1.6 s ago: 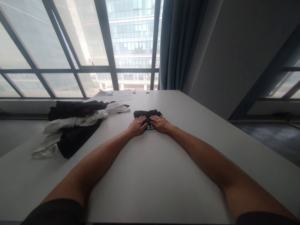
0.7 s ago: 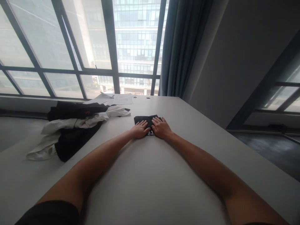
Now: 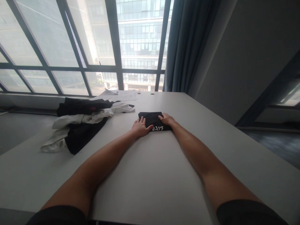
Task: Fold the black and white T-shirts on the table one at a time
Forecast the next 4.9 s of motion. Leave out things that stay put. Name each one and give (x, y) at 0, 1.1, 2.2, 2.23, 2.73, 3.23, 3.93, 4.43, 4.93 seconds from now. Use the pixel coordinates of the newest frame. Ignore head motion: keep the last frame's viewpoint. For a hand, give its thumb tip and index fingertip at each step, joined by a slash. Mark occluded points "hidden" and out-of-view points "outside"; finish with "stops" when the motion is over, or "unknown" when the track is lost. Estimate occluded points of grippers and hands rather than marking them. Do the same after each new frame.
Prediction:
black T-shirt with white lettering: (154, 121) (179, 115) (197, 114) (197, 114) (200, 114) stops
black T-shirt with pink lettering: (84, 106) (84, 106) (84, 106) (84, 106) (84, 106) (84, 106) (84, 105) (103, 101) (117, 122)
left hand: (154, 125)/(145, 119) (140, 119)/(139, 121) (140, 119)/(139, 121) (140, 119)/(139, 121) (107, 115)/(104, 112) (89, 104)/(95, 105) (82, 106)/(86, 105) (149, 97)/(144, 101) (150, 116)/(148, 117)
right hand: (160, 115)/(163, 113) (168, 120)/(167, 117) (185, 116)/(189, 115) (184, 116)/(188, 114) (175, 117)/(177, 117) (175, 117)/(177, 119) (175, 118)/(177, 119) (173, 118)/(174, 114) (155, 126)/(153, 124)

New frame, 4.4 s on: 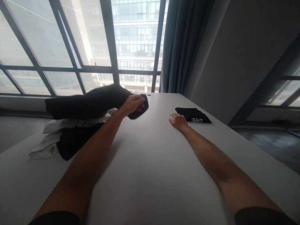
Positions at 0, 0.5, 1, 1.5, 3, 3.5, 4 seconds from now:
black T-shirt with pink lettering: (97, 104) (112, 124) (136, 125) (141, 125) (155, 127) (140, 124) (142, 111)
left hand: (145, 99)/(140, 103) (147, 118)/(145, 119) (129, 129)/(129, 119) (128, 131)/(132, 129) (138, 113)/(136, 110) (105, 99)/(105, 95) (109, 96)/(108, 91)
right hand: (170, 119)/(170, 115) (152, 127)/(149, 125) (184, 112)/(182, 108) (163, 113)/(163, 111) (140, 129)/(137, 127) (155, 125)/(156, 124) (168, 98)/(172, 94)

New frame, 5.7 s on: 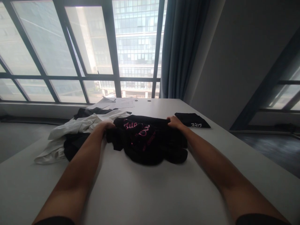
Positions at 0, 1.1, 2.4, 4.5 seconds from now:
black T-shirt with pink lettering: (147, 137) (150, 137) (155, 124) (157, 133)
left hand: (119, 123)/(117, 124) (114, 129)/(116, 128) (148, 143)/(150, 140) (132, 139)/(133, 139)
right hand: (169, 124)/(167, 121) (185, 125)/(182, 123) (163, 130)/(163, 133) (186, 138)/(189, 139)

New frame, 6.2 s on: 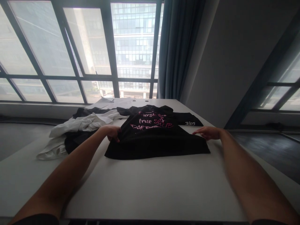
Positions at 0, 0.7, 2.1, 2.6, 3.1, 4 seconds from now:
black T-shirt with pink lettering: (154, 131) (152, 135) (147, 146) (149, 140) (152, 129) (155, 127)
left hand: (118, 143)/(121, 134) (128, 117)/(124, 120) unknown

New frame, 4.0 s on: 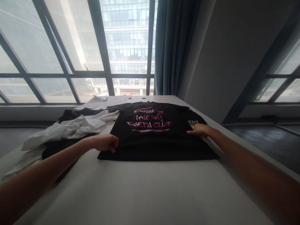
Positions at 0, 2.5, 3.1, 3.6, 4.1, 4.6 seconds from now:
black T-shirt with pink lettering: (154, 130) (152, 137) (158, 137) (156, 137) (158, 134) (161, 133)
left hand: (114, 153)/(114, 149) (122, 100)/(121, 102) (156, 116)/(154, 114) (144, 124)/(141, 117) (125, 144)/(123, 142) (115, 151)/(122, 147)
right hand: (185, 133)/(193, 134) (168, 125)/(171, 126) (168, 125)/(171, 126) (168, 125)/(171, 126) (168, 126)/(170, 127) (162, 160)/(162, 155)

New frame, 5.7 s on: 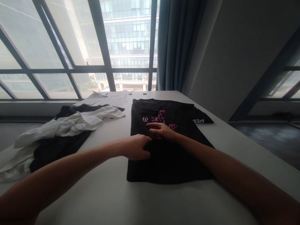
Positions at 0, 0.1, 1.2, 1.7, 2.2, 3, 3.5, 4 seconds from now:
left hand: (148, 156)/(149, 151) (148, 156)/(149, 152) (150, 152)/(153, 142) (149, 155)/(153, 139) (148, 158)/(156, 143) (146, 119)/(145, 114) (144, 117)/(141, 113) (144, 117)/(142, 113)

